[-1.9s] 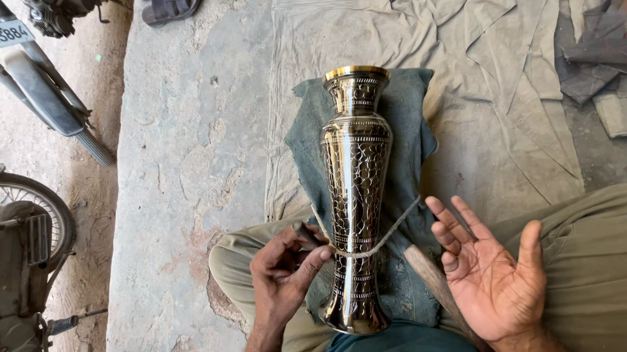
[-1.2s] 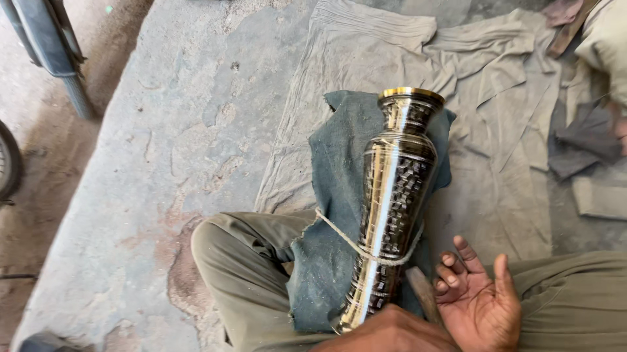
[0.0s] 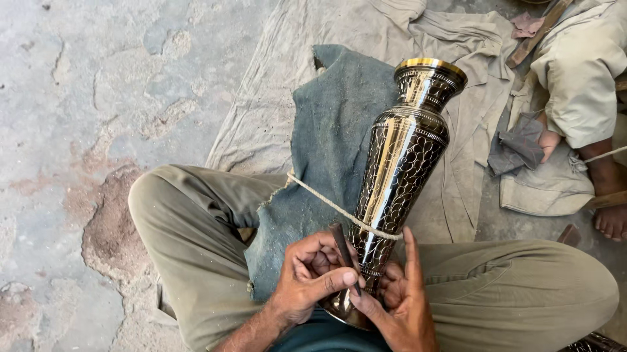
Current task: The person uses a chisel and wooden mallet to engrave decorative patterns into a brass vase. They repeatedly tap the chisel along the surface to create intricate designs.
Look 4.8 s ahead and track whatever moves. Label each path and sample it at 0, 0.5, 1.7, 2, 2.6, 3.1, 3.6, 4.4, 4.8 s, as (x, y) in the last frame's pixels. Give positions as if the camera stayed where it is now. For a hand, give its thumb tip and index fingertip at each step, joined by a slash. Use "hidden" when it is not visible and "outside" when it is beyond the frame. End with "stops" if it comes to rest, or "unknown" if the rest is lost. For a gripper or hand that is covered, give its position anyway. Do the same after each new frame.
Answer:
engraved brass vase: (394, 188) (394, 180) (369, 177) stops
metal chisel: (346, 256) (359, 225) (431, 122) (440, 148) (438, 184) (441, 164) (422, 113) (376, 108) (356, 104)
wooden mallet: hidden hidden (543, 237) (527, 251) (466, 237) (516, 226) (576, 182) (475, 54) outside
left hand: (350, 276)/(351, 261) (339, 238)/(349, 216) (409, 139)/(445, 112) (412, 126)/(454, 133) (441, 155)/(442, 167) (423, 150)/(453, 153) (403, 139)/(422, 101) (388, 130)/(376, 101) (377, 120)/(358, 107)
right hand: (359, 289)/(412, 226) (347, 285)/(390, 219) (478, 264)/(493, 243) (465, 268)/(493, 246) (430, 259)/(451, 249) (468, 260)/(484, 253) (504, 172)/(511, 148) (491, 61)/(477, 27) (491, 33)/outside

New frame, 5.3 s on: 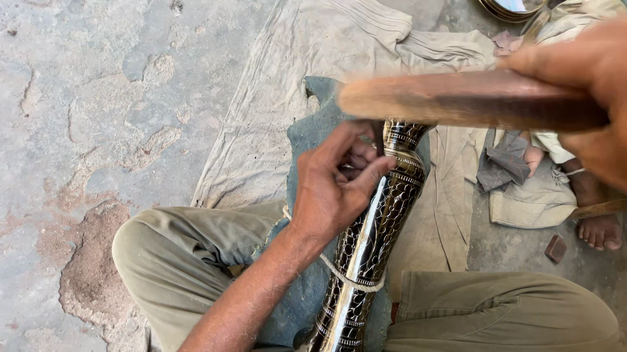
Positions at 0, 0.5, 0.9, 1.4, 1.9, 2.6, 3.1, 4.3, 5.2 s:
metal chisel: (379, 138) (428, 149) (442, 181) (432, 178) (407, 140) (392, 135) (447, 184) (444, 206) (437, 182)
wooden mallet: (475, 100) (607, 289) (530, 245) (521, 233) (521, 174) (522, 63) (562, 279) (586, 331) (559, 243)
left hand: (392, 163)/(377, 127) (418, 172)/(437, 138) (418, 194)/(461, 163) (412, 191)/(447, 166) (396, 168)/(406, 126) (402, 164)/(400, 123) (420, 201)/(464, 174) (421, 209)/(464, 199) (418, 194)/(450, 169)
right hand: (508, 92)/(488, 45) (541, 216)/(545, 182) (501, 275)/(513, 252) (502, 269)/(514, 250) (505, 175)/(521, 152) (508, 152)/(530, 136) (496, 285)/(511, 288) (516, 301)/(538, 299) (508, 294)/(530, 273)

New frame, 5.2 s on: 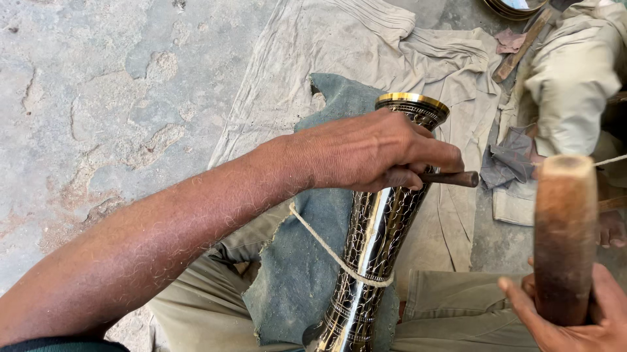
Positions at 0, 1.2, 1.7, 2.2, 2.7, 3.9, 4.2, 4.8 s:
metal chisel: (446, 178) (404, 148) (370, 133) (335, 161) (392, 161) (433, 221) (426, 236) (433, 189)
wooden mallet: (564, 240) (528, 78) (593, 25) (460, 188) (441, 235) (485, 313) (435, 284) (472, 254)
left hand: (426, 190)/(459, 165) (395, 174)/(412, 137) (380, 159)/(371, 123) (341, 177)/(342, 147) (384, 187)/(396, 156) (427, 211)/(455, 215) (434, 216)/(444, 227) (405, 200)/(448, 175)
right hand: (514, 291)/(536, 270) (523, 163)/(525, 119) (504, 93)/(503, 35) (439, 226)/(437, 194) (418, 253)/(417, 226) (420, 303)/(441, 294) (406, 300)/(425, 294) (439, 305)/(459, 279)

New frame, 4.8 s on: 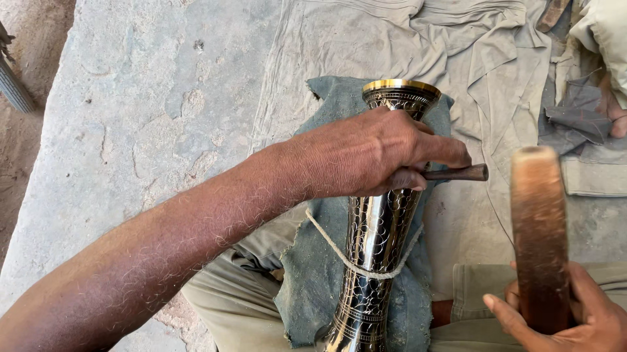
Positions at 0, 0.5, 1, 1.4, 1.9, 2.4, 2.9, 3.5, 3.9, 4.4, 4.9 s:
metal chisel: (454, 174) (441, 174) (407, 145) (371, 145) (440, 139) (457, 174) (458, 208) (436, 170) (411, 148) (360, 148) (366, 138)
wooden mallet: (540, 240) (536, 217) (515, 122) (491, 81) outside (611, 224) (582, 269) (604, 175) outside outside outside
left hand: (424, 190)/(469, 156) (425, 191)/(445, 163) (405, 171)/(409, 128) (391, 167)/(371, 135) (426, 176)/(437, 138) (432, 185)/(460, 163) (439, 194)/(474, 195) (423, 195)/(450, 157) (409, 173)/(413, 133) (378, 168)/(357, 139) (379, 165)/(366, 130)
right hand: (504, 302)/(525, 270) (520, 272)/(545, 264) (524, 146)/(550, 109) (516, 106)/(541, 51) (560, 220)/(585, 180) (538, 266)/(552, 254) (504, 279)/(524, 274) (571, 251)/(567, 231) (570, 167)/(566, 146) (529, 94)/(482, 43) (584, 122)/(581, 76)

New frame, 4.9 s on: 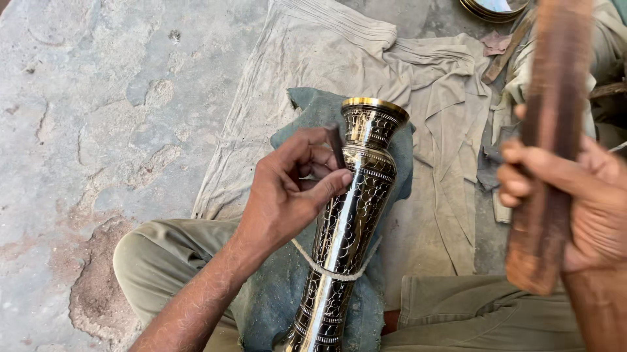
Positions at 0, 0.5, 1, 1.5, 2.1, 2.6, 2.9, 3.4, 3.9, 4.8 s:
metal chisel: (338, 150) (346, 161) (358, 166) (365, 155) (366, 160) (385, 162) (400, 169) (417, 194) (424, 221) (407, 180)
wooden mallet: (551, 142) (485, 122) (511, 66) (473, 86) (483, 136) (558, 251) (514, 150) (494, 206) (560, 277) (575, 193)
left hand: (347, 176)/(338, 142) (357, 185)/(341, 167) (364, 189)/(354, 164) (372, 182)/(363, 152) (371, 177)/(370, 150) (378, 188)/(389, 150) (387, 190)/(401, 149) (394, 201)/(422, 180) (400, 214)/(441, 209) (389, 204)/(408, 169)
right hand: (515, 156)/(514, 119) (514, 190)/(522, 145) (516, 151)/(516, 111) (518, 156)/(518, 121) (524, 165)/(525, 136) (512, 213)/(519, 192) (513, 214)/(517, 196) (494, 248)/(507, 226) (499, 262)/(522, 253) (538, 228)/(551, 219)

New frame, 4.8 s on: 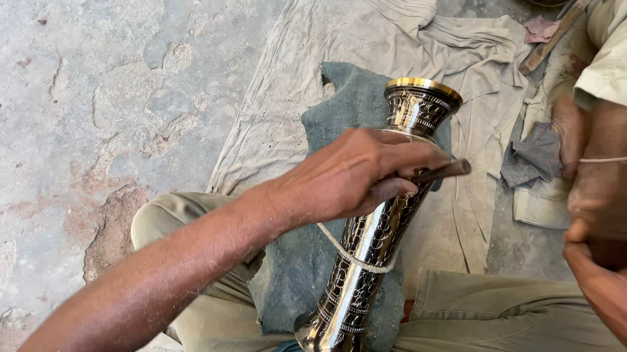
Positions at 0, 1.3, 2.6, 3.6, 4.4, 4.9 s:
metal chisel: (440, 173) (428, 153) (437, 213) (413, 165) (393, 158) (438, 196)
wooden mallet: (607, 200) (612, 181) (537, 257) (558, 244) (563, 109) (521, 230)
left hand: (418, 196)/(442, 161) (415, 178)/(430, 133) (411, 219)/(450, 200) (403, 191)/(421, 152) (391, 189)/(392, 148) (423, 208)/(446, 183)
right hand: (561, 232)/(576, 224) (547, 160)/(548, 147) (511, 265)/(526, 260) (519, 220)/(529, 213) (503, 190)/(533, 195) (481, 287)/(504, 260)

